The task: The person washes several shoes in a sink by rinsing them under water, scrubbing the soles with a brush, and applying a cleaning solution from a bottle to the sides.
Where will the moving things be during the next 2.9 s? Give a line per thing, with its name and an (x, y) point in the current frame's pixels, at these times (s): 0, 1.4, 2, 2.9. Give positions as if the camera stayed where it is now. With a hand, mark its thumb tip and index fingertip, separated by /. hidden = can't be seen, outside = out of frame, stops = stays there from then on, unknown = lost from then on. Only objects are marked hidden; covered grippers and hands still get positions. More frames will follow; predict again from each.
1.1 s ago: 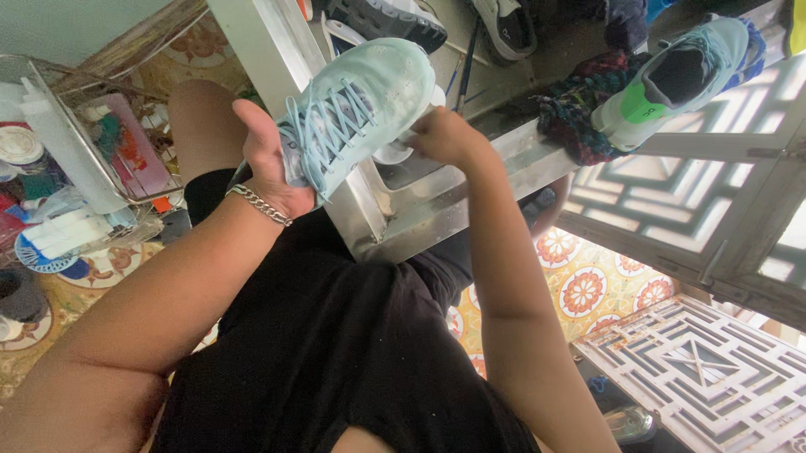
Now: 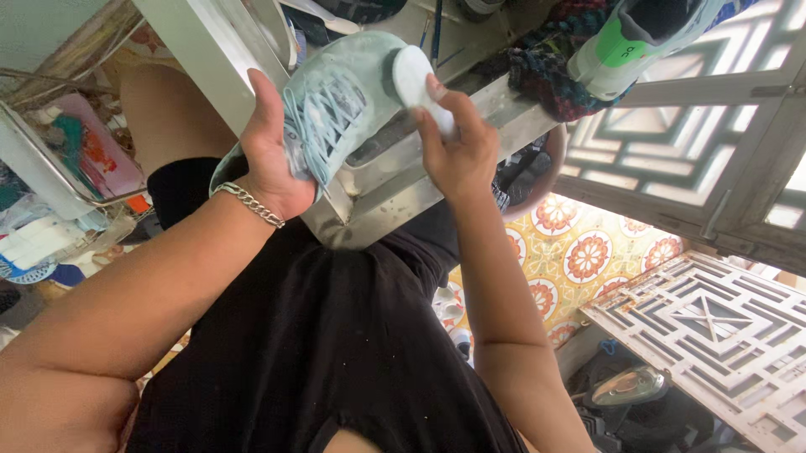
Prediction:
white scrub brush: (422, 91) (396, 122) (395, 121) (386, 135)
left hand: (241, 69)/(346, 67) (258, 69)/(353, 73) (255, 72)/(349, 69) (273, 75)/(355, 70)
right hand: (402, 119)/(417, 99) (397, 140)/(415, 116) (399, 140)/(417, 112) (375, 143)/(386, 115)

